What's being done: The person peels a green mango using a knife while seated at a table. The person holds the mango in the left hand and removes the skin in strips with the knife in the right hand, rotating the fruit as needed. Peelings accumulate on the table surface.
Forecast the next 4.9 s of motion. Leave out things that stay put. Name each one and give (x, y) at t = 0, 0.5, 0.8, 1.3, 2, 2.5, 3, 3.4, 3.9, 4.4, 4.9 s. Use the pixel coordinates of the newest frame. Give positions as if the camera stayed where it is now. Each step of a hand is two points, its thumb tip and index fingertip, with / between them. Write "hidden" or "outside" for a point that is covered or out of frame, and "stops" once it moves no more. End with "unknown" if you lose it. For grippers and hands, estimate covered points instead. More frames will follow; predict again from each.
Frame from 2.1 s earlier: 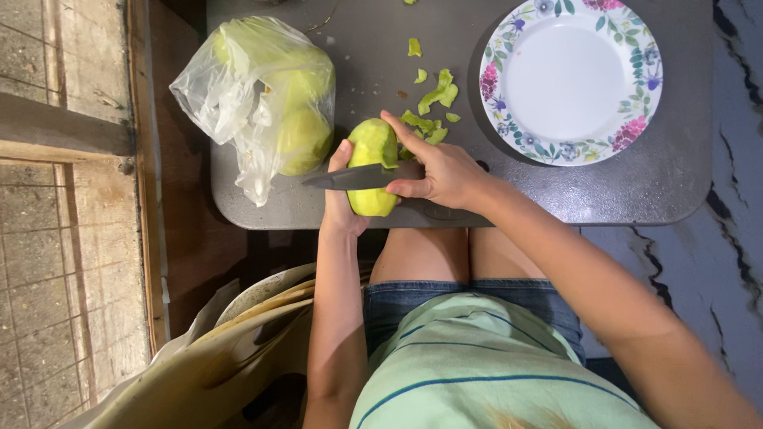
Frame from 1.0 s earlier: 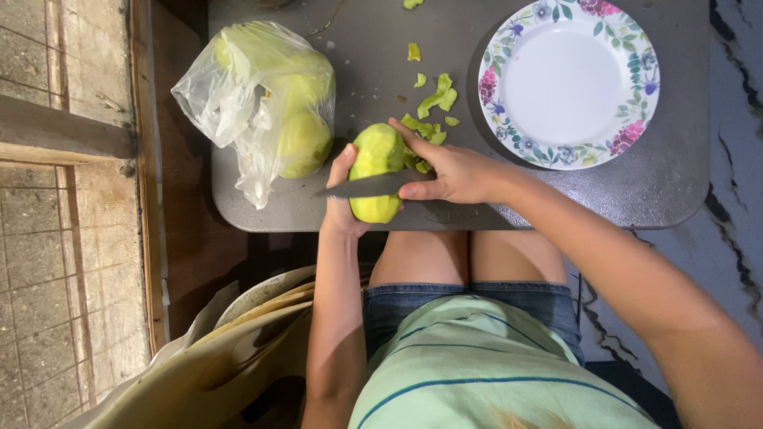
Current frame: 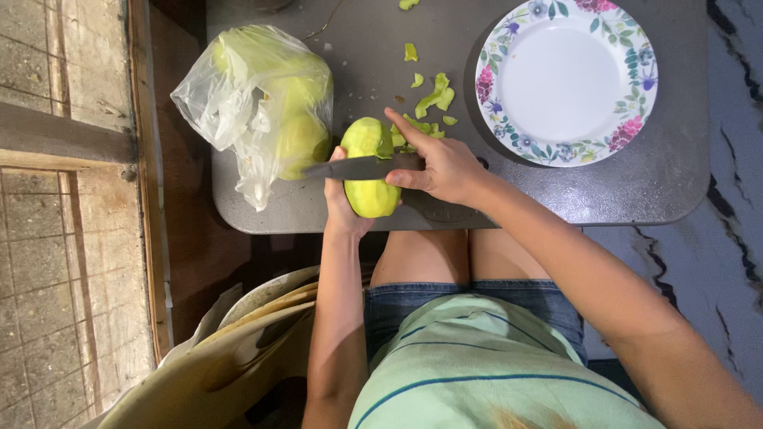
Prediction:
green mango: (371, 166) (370, 160) (361, 149) (369, 153) (374, 153) (381, 153) (382, 166) (389, 164) (387, 160) (389, 165) (386, 155)
black-handled kitchen knife: (391, 167) (381, 152) (402, 107) (394, 109) (424, 77) (408, 97) (411, 118) (409, 113) (405, 109) (406, 125) (406, 122)
left hand: (332, 152)/(379, 150) (332, 149)/(374, 139) (320, 130)/(374, 126) (338, 126)/(382, 131) (340, 121)/(390, 127) (350, 121)/(398, 131) (360, 125)/(406, 146) (370, 124)/(408, 140) (366, 122)/(405, 138) (372, 124)/(407, 138) (359, 118)/(396, 126)
right hand: (387, 187)/(393, 106) (389, 166)/(388, 110) (422, 136)/(419, 120) (407, 117)/(428, 125) (433, 90)/(453, 107) (419, 107)/(433, 116) (418, 130)/(440, 142) (416, 124)/(435, 133) (417, 118)/(429, 133) (421, 130)/(437, 145) (417, 125)/(413, 151)

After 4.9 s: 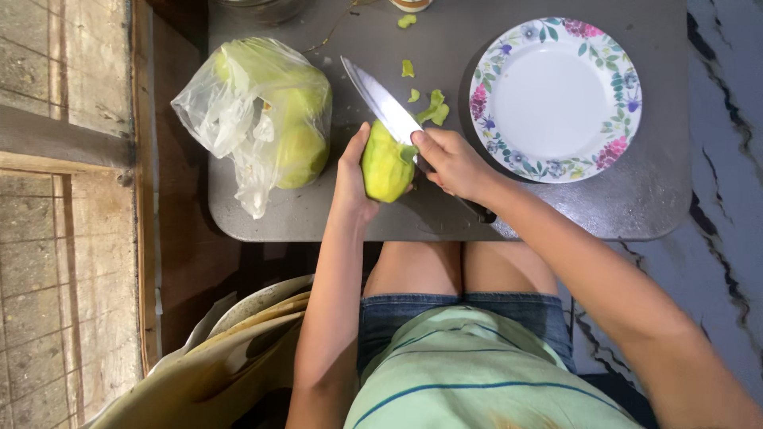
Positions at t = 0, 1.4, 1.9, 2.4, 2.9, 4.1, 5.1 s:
green mango: (387, 162) (371, 160) (381, 168) (367, 163) (363, 169) (374, 159) (370, 162)
black-handled kitchen knife: (408, 131) (388, 171) (390, 165) (424, 127) (432, 131) (383, 184) (382, 199)
left hand: (362, 126)/(398, 134) (338, 139)/(371, 137) (349, 143)/(382, 140) (328, 140)/(379, 137) (329, 154)/(379, 143) (346, 140)/(379, 137) (344, 140)/(375, 137)
right hand: (419, 134)/(414, 160) (407, 181)/(385, 145) (404, 177)/(385, 138) (419, 166)/(433, 169) (429, 151)/(440, 140) (390, 204)/(390, 142) (390, 216)/(388, 147)

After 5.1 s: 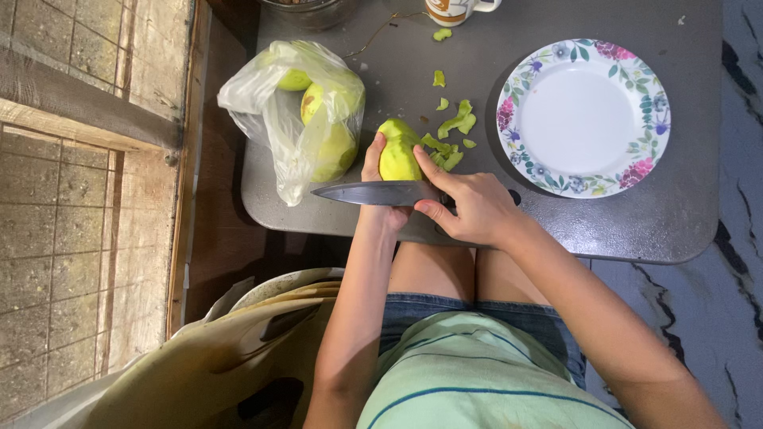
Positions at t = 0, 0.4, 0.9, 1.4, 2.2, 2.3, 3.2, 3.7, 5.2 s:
green mango: (399, 158) (427, 179) (401, 164) (396, 162) (400, 166) (400, 168) (396, 170) (390, 166) (397, 160)
black-handled kitchen knife: (409, 193) (432, 138) (415, 198) (407, 191) (399, 173) (400, 161) (411, 190) (401, 177) (416, 178)
left hand: (376, 135)/(406, 136) (410, 149)/(424, 152) (379, 140)/(413, 144) (375, 145)/(401, 146) (381, 145)/(403, 148) (377, 149)/(404, 147) (376, 149)/(406, 149) (367, 147)/(383, 140) (373, 140)/(392, 127)
right hand: (416, 210)/(419, 144) (450, 158)/(446, 121) (420, 214)/(424, 149) (413, 205)/(417, 150) (412, 188)/(408, 151) (417, 181)/(415, 156) (418, 203)/(414, 154) (412, 192)/(413, 152) (423, 191)/(423, 145)

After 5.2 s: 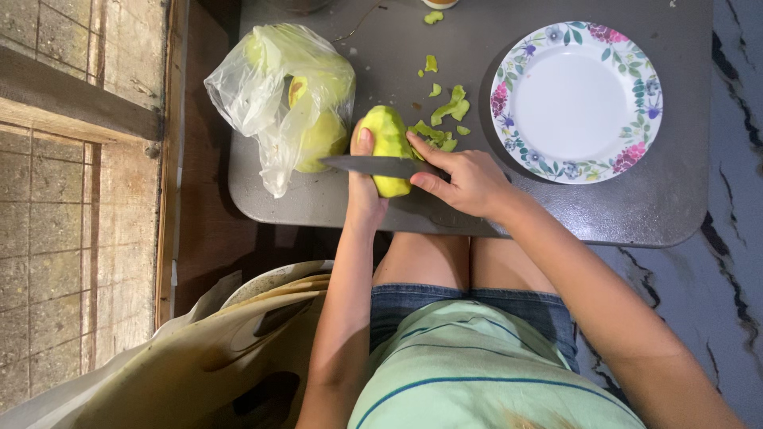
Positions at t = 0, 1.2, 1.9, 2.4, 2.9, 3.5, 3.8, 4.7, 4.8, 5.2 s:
green mango: (385, 150) (395, 162) (401, 165) (398, 162) (404, 168) (390, 175) (392, 168) (380, 148) stops
black-handled kitchen knife: (405, 168) (401, 160) (403, 154) (442, 118) (448, 113) (467, 112) (457, 127) (393, 190) stops
left hand: (360, 130)/(379, 116) (377, 144)/(380, 119) (373, 146)/(397, 129) (371, 137)/(405, 134) (381, 137)/(417, 141) (359, 146)/(423, 142) (360, 144)/(417, 149) (347, 133)/(387, 126) stops
right hand: (413, 182)/(412, 134) (407, 175)/(423, 120) (416, 170)/(413, 126) (463, 107)/(410, 123) (470, 101)/(421, 124) (518, 81)/(460, 139) (505, 94)/(431, 148) (392, 207)/(406, 133) (389, 206)/(402, 137) (386, 203)/(400, 137)

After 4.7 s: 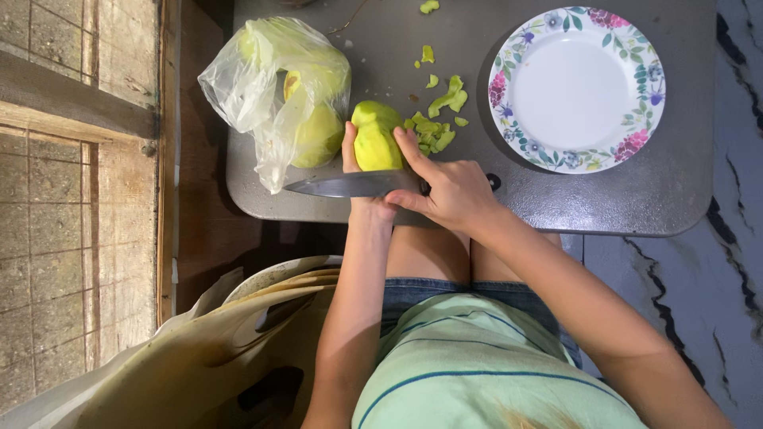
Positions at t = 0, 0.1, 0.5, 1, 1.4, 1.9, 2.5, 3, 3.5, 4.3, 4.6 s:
green mango: (377, 142) (375, 142) (373, 141) (369, 138) (380, 147) (381, 155) (386, 156) (378, 154) (372, 153) (380, 149) (386, 153)
black-handled kitchen knife: (390, 184) (388, 182) (389, 179) (381, 170) (392, 179) (391, 172) (393, 177) (387, 166) (442, 125) (437, 125) (396, 169)
left hand: (343, 126)/(383, 119) (343, 127)/(383, 120) (343, 129)/(378, 121) (337, 132)/(366, 120) (353, 133)/(383, 126) (355, 140)/(389, 134) (359, 139)/(392, 132) (354, 140)/(382, 134) (341, 137)/(388, 131) (351, 131)/(396, 126) (353, 132)/(397, 123)
right hand: (389, 201)/(402, 125) (386, 201)/(398, 130) (383, 197)/(395, 130) (380, 193)/(400, 126) (394, 196)/(396, 128) (391, 188)/(389, 131) (401, 194)/(398, 133) (395, 183)/(390, 137) (469, 104)/(436, 149) (440, 123)/(449, 180) (411, 185)/(420, 113)

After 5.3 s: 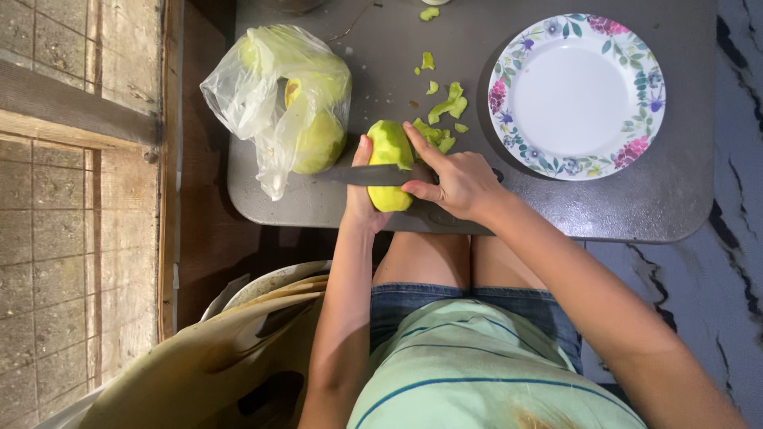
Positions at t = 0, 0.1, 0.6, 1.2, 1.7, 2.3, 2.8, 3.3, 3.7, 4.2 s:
green mango: (390, 164) (389, 165) (394, 173) (417, 190) (392, 174) (397, 186) (399, 185) (403, 186) (403, 179) (406, 176)
black-handled kitchen knife: (398, 175) (399, 172) (403, 166) (437, 96) (414, 152) (409, 173) (408, 165) (401, 153) (395, 135) (403, 131)
left hand: (359, 140)/(400, 142) (358, 142)/(396, 138) (366, 143)/(408, 150) (395, 155)/(432, 162) (362, 141)/(405, 148) (378, 146)/(420, 172) (379, 148)/(414, 165) (384, 151)/(412, 153) (381, 146)/(394, 133) (391, 146)/(394, 134)
right hand: (405, 191)/(411, 121) (402, 188)/(417, 119) (412, 182)/(412, 121) (445, 115)/(438, 145) (426, 163)/(436, 135) (421, 188)/(418, 139) (420, 179)/(418, 141) (409, 166)/(416, 143) (405, 149)/(407, 131) (410, 143)/(410, 124)

